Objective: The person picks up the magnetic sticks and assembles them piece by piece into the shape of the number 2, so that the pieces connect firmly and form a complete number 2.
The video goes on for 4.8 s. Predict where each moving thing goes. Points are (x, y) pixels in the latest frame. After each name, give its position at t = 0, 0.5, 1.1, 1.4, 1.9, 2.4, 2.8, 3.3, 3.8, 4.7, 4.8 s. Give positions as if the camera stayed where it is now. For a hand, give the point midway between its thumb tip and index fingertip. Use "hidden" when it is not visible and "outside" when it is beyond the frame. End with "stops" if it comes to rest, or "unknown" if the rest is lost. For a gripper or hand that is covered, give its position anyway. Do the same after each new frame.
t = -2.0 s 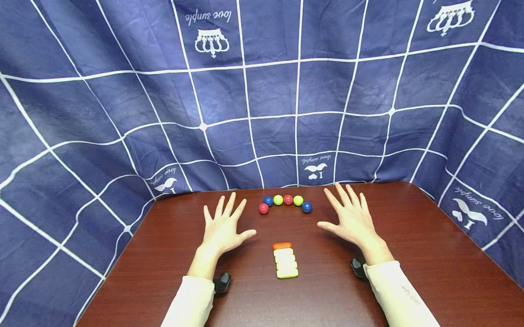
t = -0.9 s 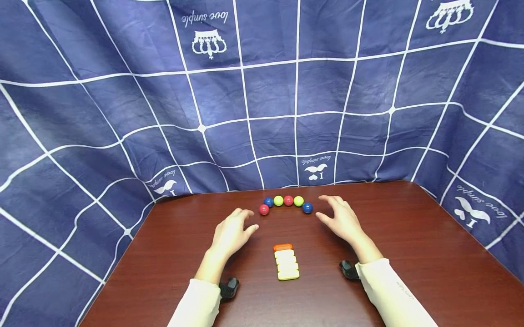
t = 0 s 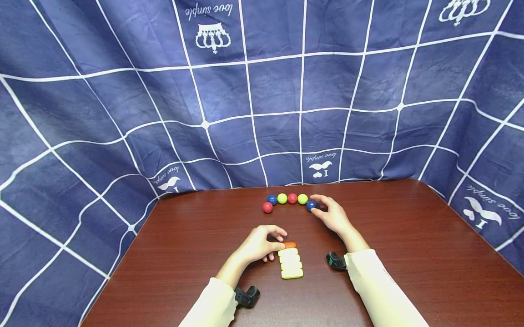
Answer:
orange magnetic stick: (287, 245) (286, 244) (285, 239) (285, 226) (288, 221) stops
blue magnetic ball: (311, 205) (313, 209) (312, 211) (311, 214) (308, 218) (304, 222) stops
left hand: (284, 244) (281, 247) (280, 243) (280, 230) (282, 225) (282, 227) (283, 227) (282, 227) (275, 216) (267, 208) (267, 209)
right hand: (311, 204) (310, 209) (310, 212) (310, 214) (305, 220) (302, 224) stops

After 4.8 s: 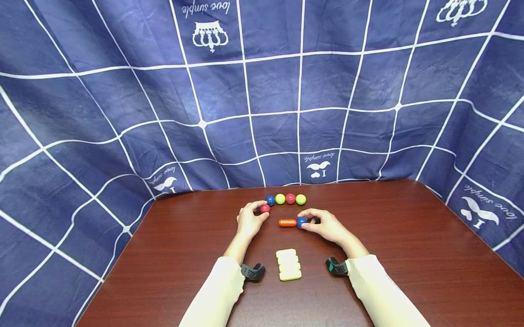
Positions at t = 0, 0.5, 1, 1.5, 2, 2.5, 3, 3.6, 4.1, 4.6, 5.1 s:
red magnetic ball: (264, 209) (266, 211) (270, 219) stops
yellow magnetic stick: (286, 253) (286, 253) (286, 253) (286, 253) (286, 253) (286, 253) (286, 253) (286, 253) (286, 253) (287, 251) (303, 232)
left hand: (265, 210) (265, 211) (269, 220) stops
right hand: (298, 223) (298, 224) (299, 224) (299, 224) (300, 221) (302, 213) (292, 240) (286, 255) (287, 257) (290, 255) (306, 236)

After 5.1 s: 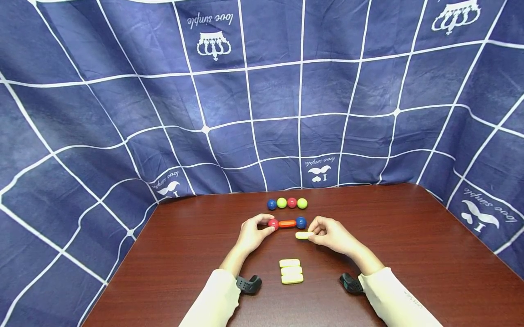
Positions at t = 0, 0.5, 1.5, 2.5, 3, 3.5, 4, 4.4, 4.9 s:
right hand: (307, 239) (314, 233) (312, 234) (304, 239) (306, 238) (309, 219) (303, 205) stops

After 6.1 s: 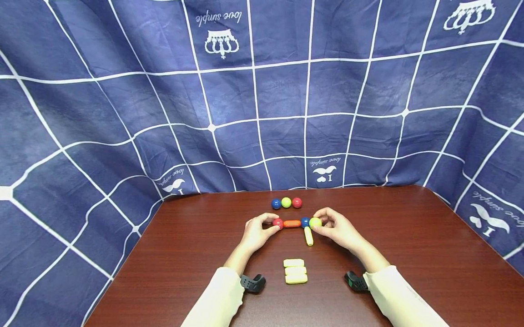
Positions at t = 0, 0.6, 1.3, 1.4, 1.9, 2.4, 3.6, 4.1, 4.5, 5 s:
yellow-green magnetic ball: (315, 223) (312, 243) (312, 247) (312, 247) (312, 247) (312, 246) stops
left hand: (277, 224) (276, 224) (276, 218) (280, 215) (301, 222) (301, 222) (294, 214) (285, 228) (287, 246) (290, 260)
right hand: (312, 226) (311, 247) (310, 251) (310, 251) (310, 251) (311, 250) (307, 246) stops

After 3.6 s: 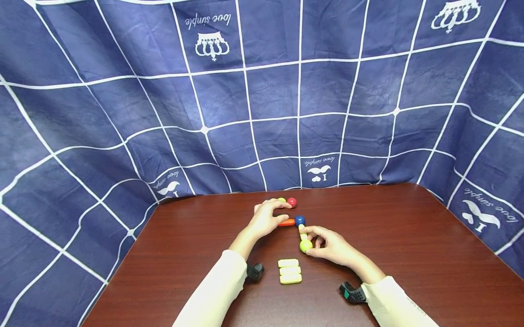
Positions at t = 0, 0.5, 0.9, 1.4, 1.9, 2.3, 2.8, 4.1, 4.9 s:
yellow magnetic stick: (288, 263) (288, 263) (288, 263) (288, 263) (287, 260) (286, 254) (290, 246) stops
left hand: (287, 214) (278, 228) (280, 247) (283, 260) (282, 262) (282, 257) (284, 249) (284, 246) (265, 218)

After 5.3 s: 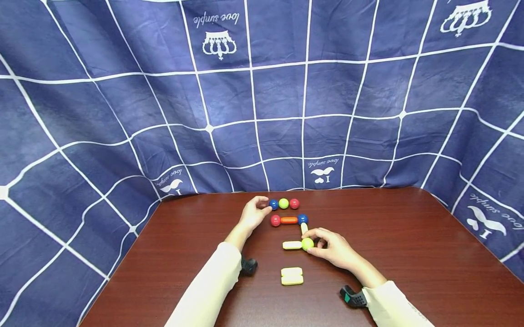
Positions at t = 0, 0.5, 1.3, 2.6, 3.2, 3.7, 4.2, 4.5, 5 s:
blue magnetic ball: (273, 204) (273, 204) (272, 206) (269, 231) (275, 242) (278, 244) (277, 244) (277, 243) (277, 239)
left hand: (267, 205) (270, 202) (269, 205) (266, 233) (272, 244) (274, 246) (273, 244) (270, 242) (282, 264)

